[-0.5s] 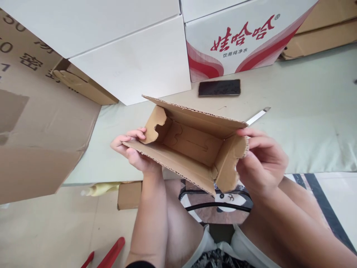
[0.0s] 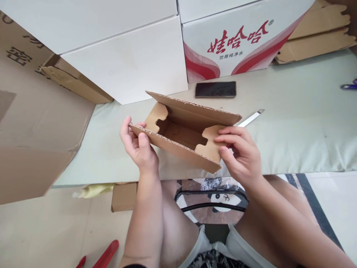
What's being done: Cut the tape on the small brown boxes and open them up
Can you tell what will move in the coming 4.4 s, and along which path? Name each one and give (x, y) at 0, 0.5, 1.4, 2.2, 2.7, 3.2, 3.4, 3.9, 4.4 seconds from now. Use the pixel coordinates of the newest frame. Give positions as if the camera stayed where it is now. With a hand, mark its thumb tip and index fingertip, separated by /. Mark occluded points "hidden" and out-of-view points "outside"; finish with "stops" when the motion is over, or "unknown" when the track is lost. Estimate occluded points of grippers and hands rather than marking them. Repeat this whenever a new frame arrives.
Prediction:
small brown cardboard box: (185, 135) (184, 138) (179, 136) (215, 129) (196, 151) (194, 153) (195, 153) (200, 152) (212, 156)
white utility knife: (249, 120) (249, 120) (249, 120) (249, 120) (249, 120) (249, 120) (245, 127) (265, 121) hidden
left hand: (142, 134)/(129, 119) (152, 132)/(134, 118) (130, 130)/(140, 119) unknown
right hand: (217, 146)/(212, 143) (218, 148)/(224, 126) (228, 145)/(215, 124) (238, 142)/(231, 115) (217, 152)/(202, 137) (235, 128)/(236, 120) (234, 130)/(236, 130) (252, 123)/(252, 106) (242, 156)/(237, 153)

